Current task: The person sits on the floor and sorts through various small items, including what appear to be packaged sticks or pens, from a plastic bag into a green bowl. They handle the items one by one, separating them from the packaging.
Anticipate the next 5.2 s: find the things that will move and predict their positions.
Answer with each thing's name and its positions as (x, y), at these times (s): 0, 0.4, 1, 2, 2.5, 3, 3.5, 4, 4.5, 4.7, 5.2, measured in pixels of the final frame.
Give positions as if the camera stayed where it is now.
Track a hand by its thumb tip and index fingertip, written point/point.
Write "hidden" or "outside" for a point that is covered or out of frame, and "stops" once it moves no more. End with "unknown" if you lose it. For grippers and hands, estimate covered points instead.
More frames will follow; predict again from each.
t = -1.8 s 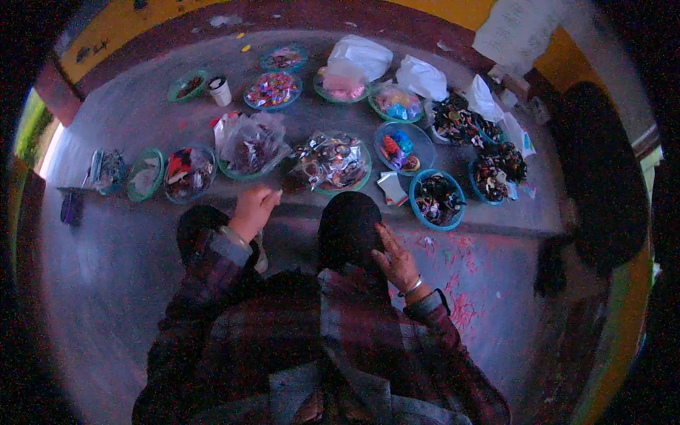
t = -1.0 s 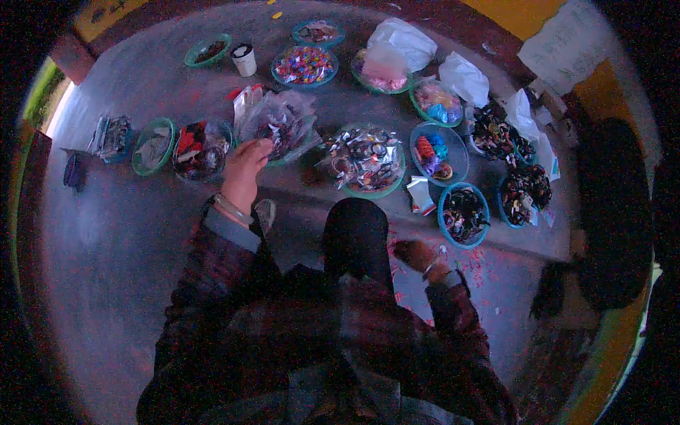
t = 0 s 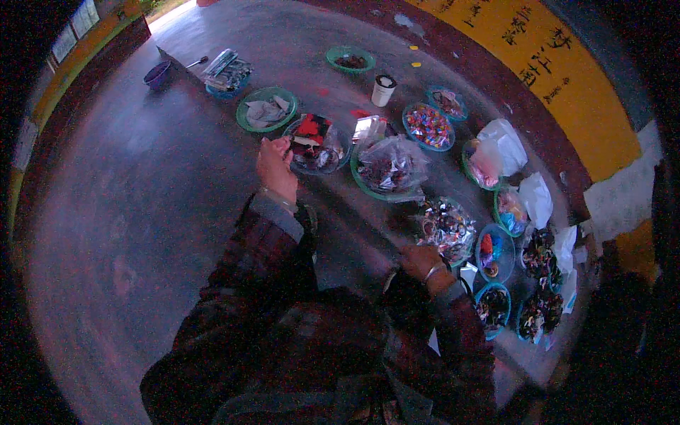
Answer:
grey cloth pieces: (266, 110) (266, 110) (266, 110) (266, 110) (266, 110) (266, 110) (266, 110) (266, 110) (263, 118) (262, 122) (315, 72)
left hand: (265, 142)/(280, 141) (250, 146)/(271, 141) (226, 154)/(240, 149) (191, 195)/(204, 194) (237, 205)/(239, 206) (238, 151)/(235, 154) (225, 141)/(224, 145) (188, 144)/(198, 149) (193, 157)/(198, 165) (195, 156)/(200, 163) (216, 147)/(215, 155)
right hand: (402, 260)/(403, 250) (380, 222)/(382, 216) (362, 217)/(365, 213) (329, 239)/(332, 229) (291, 180)/(293, 173) (284, 188)/(285, 182) (266, 198)/(267, 191) (282, 108)/(287, 100) (266, 132)/(272, 110) (261, 132)/(264, 117) (331, 80)/(335, 79)

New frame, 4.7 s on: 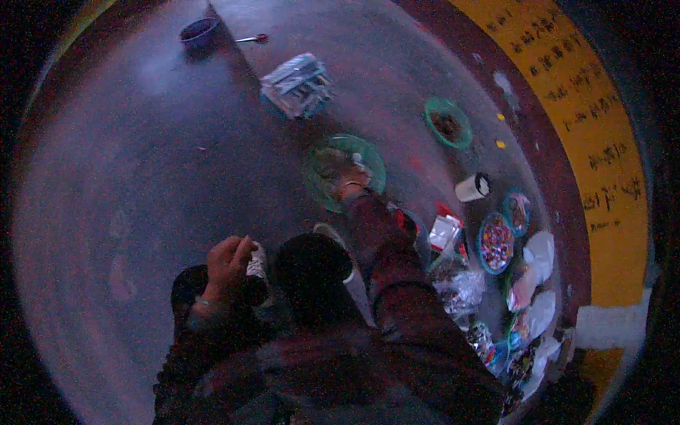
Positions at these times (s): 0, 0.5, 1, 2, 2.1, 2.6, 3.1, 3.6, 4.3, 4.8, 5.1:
grey cloth pieces: (340, 170) (447, 159) (497, 239) (493, 244) stops
red and black packet: (403, 221) (403, 221) (403, 221) (406, 244) (434, 243) (509, 239) (509, 242) (506, 252) stops
clear plastic pen bag: hidden hidden hidden hidden hidden hidden hidden (295, 63) (295, 63) (295, 63) (308, 56)
left hand: (251, 238)/(255, 246) (293, 245)/(286, 250) (304, 242)/(296, 246) (310, 248)/(296, 253) (316, 250)/(303, 255) (275, 256)/(263, 262) (289, 259)/(279, 264) (310, 265)/(297, 269) (322, 220)/(309, 226) (294, 168)/(291, 179) (296, 169)/(291, 181)
right hand: (331, 180)/(341, 158) (455, 177)/(456, 173) (510, 233)/(517, 229) (412, 247)/(413, 242) (439, 251)/(441, 244) (513, 247)/(515, 250) (497, 243)/(505, 238) (379, 286)/(379, 271) (382, 219)/(377, 202) (303, 77)/(291, 57) (310, 79)/(292, 62)

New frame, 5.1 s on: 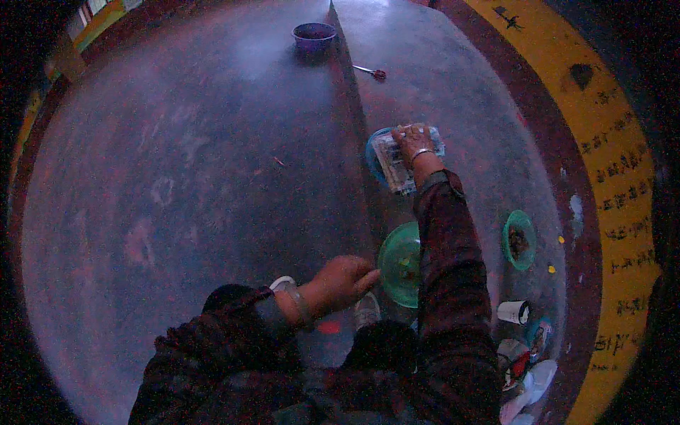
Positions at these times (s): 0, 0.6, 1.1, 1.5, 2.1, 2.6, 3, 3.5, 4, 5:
clear plastic pen bag: (416, 138) (443, 196) (445, 301) (472, 325) (533, 387) (489, 298) (506, 329) stops
clear plastic pen bag: hidden hidden hidden hidden hidden hidden (396, 168) (402, 159) (405, 158) (425, 274)
left hand: (377, 275)/(366, 279) (383, 265)/(373, 269) (425, 281)/(420, 266) (419, 269)/(416, 267) (456, 276)/(459, 272) (371, 203)/(376, 204) (331, 194)/(342, 193) (354, 188)/(364, 191) (365, 189)/(373, 190) (397, 224)/(400, 219)
right hand: (407, 155)/(394, 130) (431, 205)/(440, 181) (431, 273)/(427, 257) (426, 283)/(441, 259) (469, 271)/(474, 254) (500, 283)/(506, 283) (453, 212)/(462, 207) (389, 175)/(416, 158) (394, 176)/(421, 163) (441, 253)/(444, 247)

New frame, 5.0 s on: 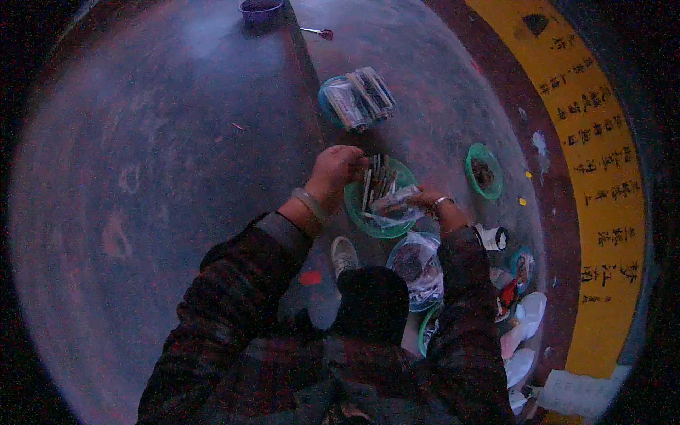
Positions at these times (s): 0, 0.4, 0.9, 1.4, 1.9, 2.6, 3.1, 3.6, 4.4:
clear plastic pen bag: (395, 205) (392, 197) (390, 199) (388, 203) (400, 195) (441, 191) (446, 229) (472, 233) (465, 243)
left hand: (359, 155)/(363, 154) (358, 145)/(361, 150) (356, 153)/(360, 157) (357, 149)/(363, 157) (360, 150)/(366, 159) (358, 171)/(362, 175) (348, 205)/(352, 202) (333, 219)/(338, 218) (291, 218)/(301, 217)
right hand: (412, 200)/(415, 197) (414, 183)/(417, 188) (418, 179)/(420, 176) (408, 185)/(411, 184) (431, 176)/(431, 175) (460, 171)/(459, 169) (469, 194)/(470, 187) (491, 233)/(495, 227) (401, 240)/(401, 237)

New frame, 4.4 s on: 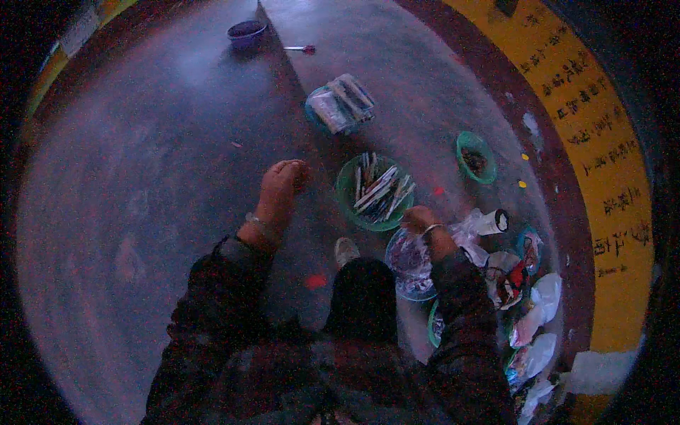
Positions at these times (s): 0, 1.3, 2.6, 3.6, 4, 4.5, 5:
clear plastic pen bag: (350, 100) (350, 100) (399, 128) (398, 184) (396, 186) (415, 183) (436, 170)
left hand: (299, 163)/(309, 165) (313, 140)/(321, 144) (323, 124)/(331, 132) (339, 136)/(347, 145) (342, 143)/(348, 153) stops
right hand: (408, 220)/(407, 217) (362, 146)/(377, 129) (408, 157)/(416, 148) (416, 164)/(416, 162) (425, 171)/(429, 175) (449, 170)/(449, 170) (464, 150)/(466, 149)

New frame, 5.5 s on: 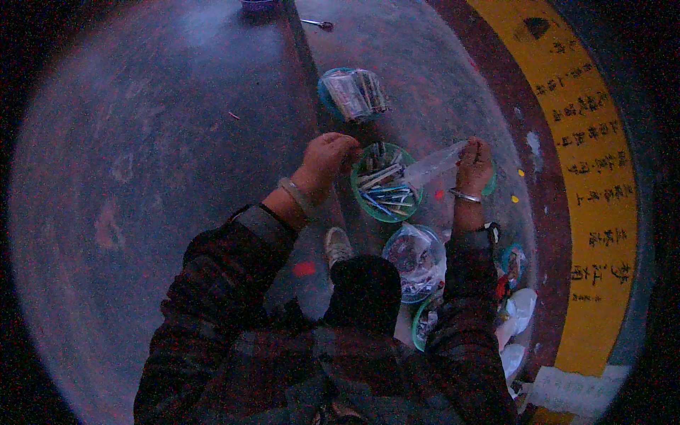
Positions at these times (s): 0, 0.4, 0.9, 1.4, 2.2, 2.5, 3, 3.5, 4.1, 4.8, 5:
green plastic bowl: (387, 183) (387, 183) (387, 183) (387, 183) (390, 175) (423, 177) stops
blue basket of pen packs: (353, 96) (353, 96) (353, 96) (353, 96) (353, 96) (353, 96) (338, 92) (344, 96) (365, 159) (362, 164) (362, 164)
clear plastic pen bag: (436, 165) (485, 221) (474, 251) (457, 239) stops
left hand: (352, 139)/(357, 147) (354, 164)/(359, 170) (343, 167)/(350, 172) (315, 139)/(323, 145) (311, 125)/(322, 130) (307, 121)/(317, 125) (291, 104)/(302, 109) (298, 111)/(305, 112) (295, 102)/(305, 111) (323, 142)/(329, 148) (324, 143)/(329, 151)
right hand: (467, 143)/(467, 142) (517, 202)/(521, 199) (493, 266)/(494, 265) (426, 176)/(429, 171) (355, 184)/(355, 173) (392, 185)/(394, 174) (360, 136)/(366, 133) (358, 134)/(365, 131) (377, 208)/(382, 203) (359, 196)/(372, 166) (363, 186)/(380, 165)

